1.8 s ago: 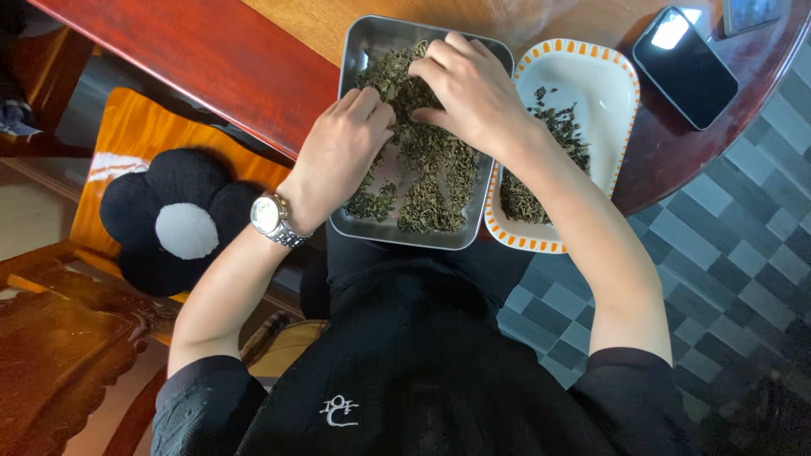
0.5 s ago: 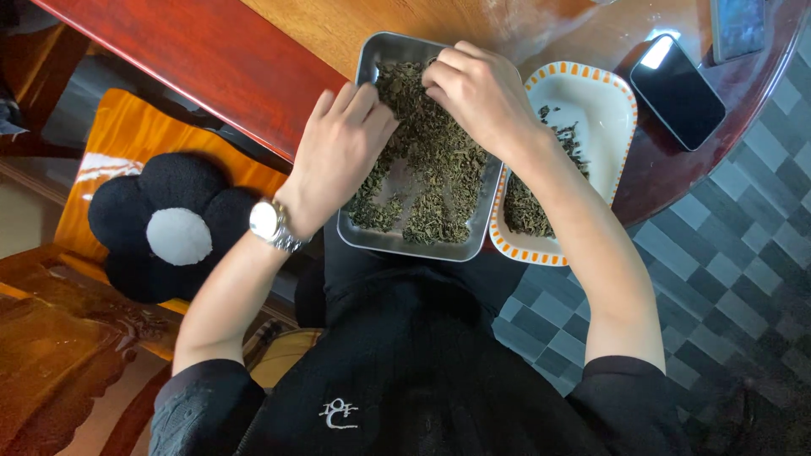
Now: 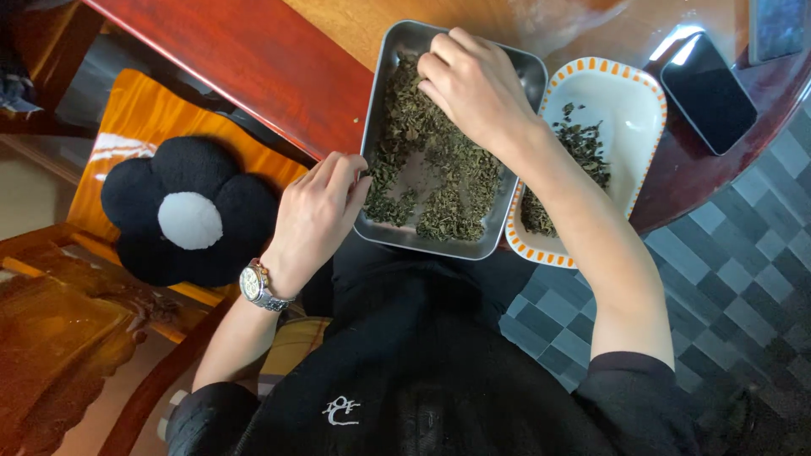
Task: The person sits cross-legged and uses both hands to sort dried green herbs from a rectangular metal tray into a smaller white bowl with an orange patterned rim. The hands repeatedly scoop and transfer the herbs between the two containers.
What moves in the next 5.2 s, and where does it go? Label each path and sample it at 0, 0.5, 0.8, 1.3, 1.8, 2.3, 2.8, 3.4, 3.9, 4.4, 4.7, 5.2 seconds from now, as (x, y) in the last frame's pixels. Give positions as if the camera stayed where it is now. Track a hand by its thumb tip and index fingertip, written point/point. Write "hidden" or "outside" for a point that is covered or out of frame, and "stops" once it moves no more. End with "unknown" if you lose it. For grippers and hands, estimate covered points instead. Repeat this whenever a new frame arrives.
dried green herb leaves: (431, 149) (450, 123) (445, 134) (444, 132) (443, 127) (431, 123) (435, 125) (440, 125) (446, 131) (451, 130) (455, 130) (446, 131)
left hand: (365, 173)/(359, 170) (362, 196)/(352, 176) (364, 199)/(352, 178) (365, 201)/(352, 178) (364, 197)/(355, 180) (354, 200)/(350, 180) (377, 208)/(372, 192) (397, 166)/(402, 164) (391, 131)/(388, 131) (402, 111)/(412, 110) (433, 136)/(439, 114) (388, 75)/(397, 91)
right hand: (424, 86)/(433, 73) (383, 159)/(386, 126) (371, 167)/(396, 124) (394, 130)/(403, 111) (401, 137)/(402, 128) (373, 211)/(363, 179) (402, 200)/(422, 175) (491, 148)/(506, 130) (496, 121)/(504, 109) (507, 145)/(501, 131) (489, 134)/(499, 116) (487, 115)/(490, 113)

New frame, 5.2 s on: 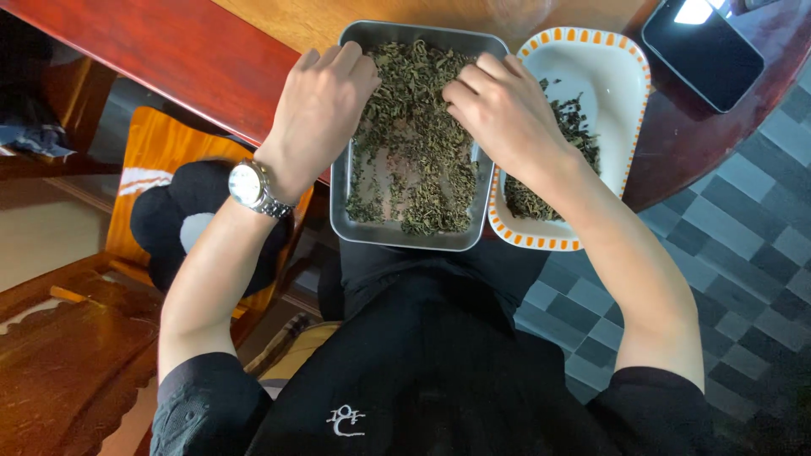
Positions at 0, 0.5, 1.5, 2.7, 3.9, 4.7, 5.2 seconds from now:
dried green herb leaves: (413, 124) (416, 126) (403, 133) (408, 129) (413, 119) (426, 127) (435, 129)
left hand: (347, 76)/(358, 91) (387, 103)/(383, 77) (347, 116)/(349, 133) (353, 146)/(350, 153) (409, 183)/(417, 179) (535, 200)/(539, 206) (469, 145)/(457, 95)
right hand: (452, 102)/(455, 100) (459, 114)/(466, 101) (419, 102)/(423, 92) (395, 113)/(398, 123) (417, 178)/(427, 176) (579, 187)/(581, 192) (572, 189)/(573, 197)

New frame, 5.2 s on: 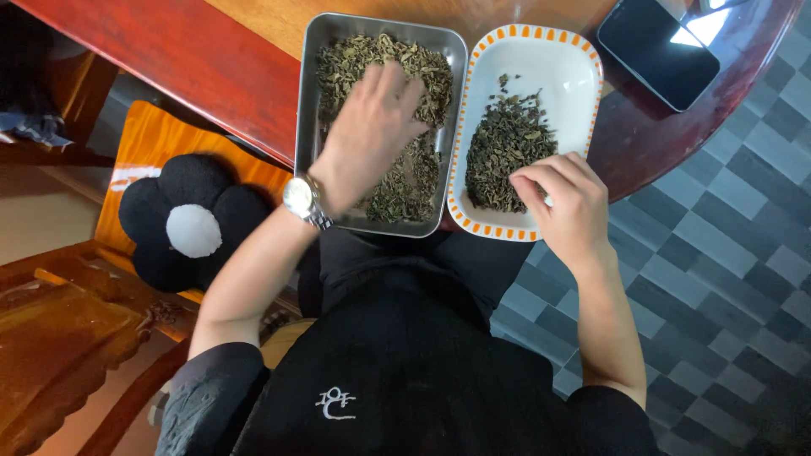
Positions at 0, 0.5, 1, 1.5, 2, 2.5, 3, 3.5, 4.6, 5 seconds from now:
dried green herb leaves: (390, 114) (387, 114) (378, 112) (378, 112) (384, 111) (363, 107) (352, 105) (357, 109) (356, 113) (372, 113)
left hand: (425, 131)/(411, 82) (379, 100)/(422, 76) (413, 105)/(433, 91) (420, 91)/(426, 91) (378, 98)/(368, 111) (350, 168)/(336, 171) (347, 166)/(335, 170) (352, 170)/(339, 168) (363, 182)/(351, 177) (370, 157)/(356, 126)
right hand: (515, 172)/(518, 180) (489, 165)/(496, 174) (481, 166)/(490, 173) (486, 172)/(494, 175) (444, 118)/(454, 116) (450, 100)/(445, 101) (397, 117)/(398, 120) (395, 117)/(398, 115) (397, 147)/(397, 147) (475, 149)/(478, 150)

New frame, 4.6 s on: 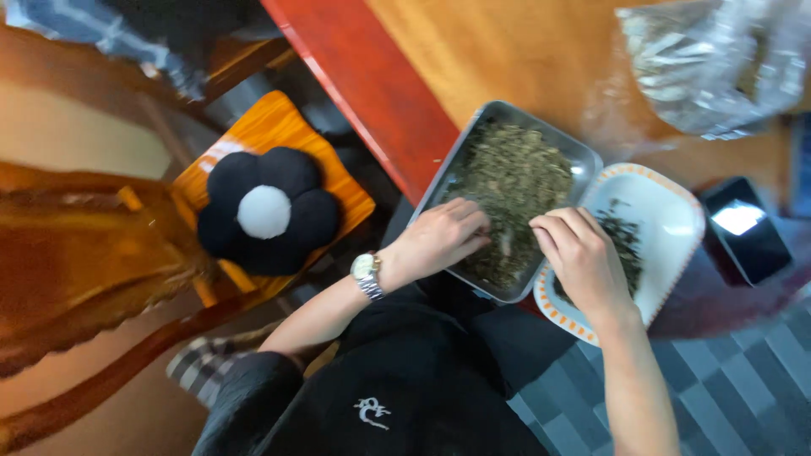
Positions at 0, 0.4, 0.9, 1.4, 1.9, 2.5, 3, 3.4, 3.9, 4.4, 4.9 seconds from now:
left hand: (485, 241)/(479, 233) (497, 223)/(502, 196) (528, 198)/(560, 170) (513, 167)/(540, 165) (514, 176)/(515, 177) (502, 189)/(495, 186) (485, 159)/(483, 163) (517, 142)/(529, 136) (517, 182)/(529, 156) (510, 164)/(519, 155) (468, 194)/(496, 189)
right hand: (535, 226)/(535, 226) (598, 254)/(600, 256) (599, 257)/(605, 257) (594, 248)/(598, 246) (554, 188)/(557, 166) (539, 181)/(544, 164) (548, 195)/(551, 187) (549, 214)/(557, 207) (547, 198)/(557, 177) (527, 178)/(539, 163) (533, 175)/(535, 167)

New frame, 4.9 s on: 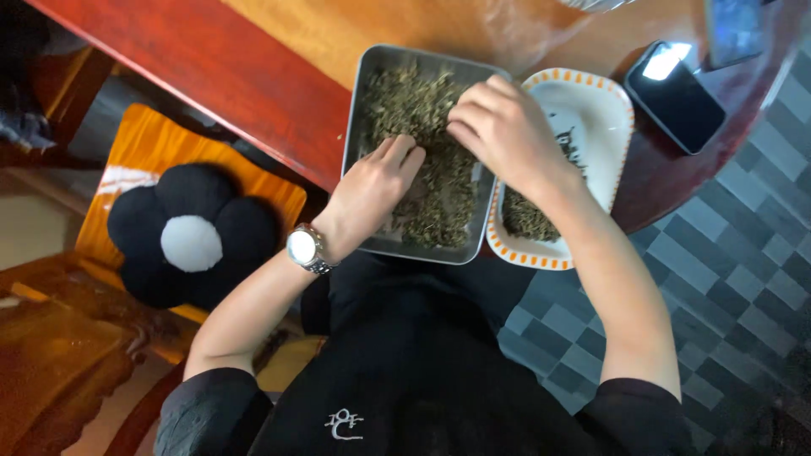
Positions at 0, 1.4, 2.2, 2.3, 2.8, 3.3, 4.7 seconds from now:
dried green herb leaves: (423, 144) (418, 156) (419, 159) (417, 159) (412, 157) (416, 158) (433, 156)
left hand: (389, 173)/(416, 160) (383, 173)/(387, 184) (403, 179)/(390, 180) (404, 179)/(391, 180) (402, 180)/(389, 178) (402, 180)/(388, 179) (405, 152)/(399, 145)
right hand: (450, 127)/(449, 118) (378, 97)/(385, 90) (380, 103)/(385, 91) (385, 100)/(390, 99) (391, 108)/(398, 106) (377, 104)/(386, 103) (555, 194)/(564, 199)

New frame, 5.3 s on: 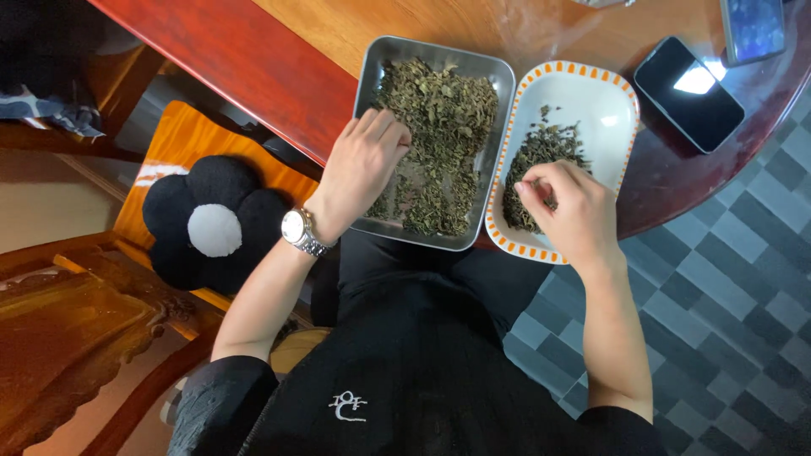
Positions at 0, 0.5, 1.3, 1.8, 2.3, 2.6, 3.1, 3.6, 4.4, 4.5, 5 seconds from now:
left hand: (407, 153)/(400, 144) (405, 165)/(397, 159) (410, 171)/(415, 165) (426, 163)/(442, 119) (411, 127)/(436, 122) (431, 110)/(434, 98) (403, 82)/(406, 83) (405, 121)/(422, 107) (427, 127)/(439, 90) (426, 124)/(441, 94) (413, 135)/(441, 118)
right hand: (524, 179)/(528, 182) (439, 173)/(436, 169) (452, 171)/(451, 171) (538, 172)/(539, 168) (542, 175)/(542, 175) (543, 177)/(545, 175) (534, 176)/(536, 176) (520, 173)/(523, 169) (516, 170)/(519, 167) (521, 168)/(523, 167) (534, 176)/(535, 171)

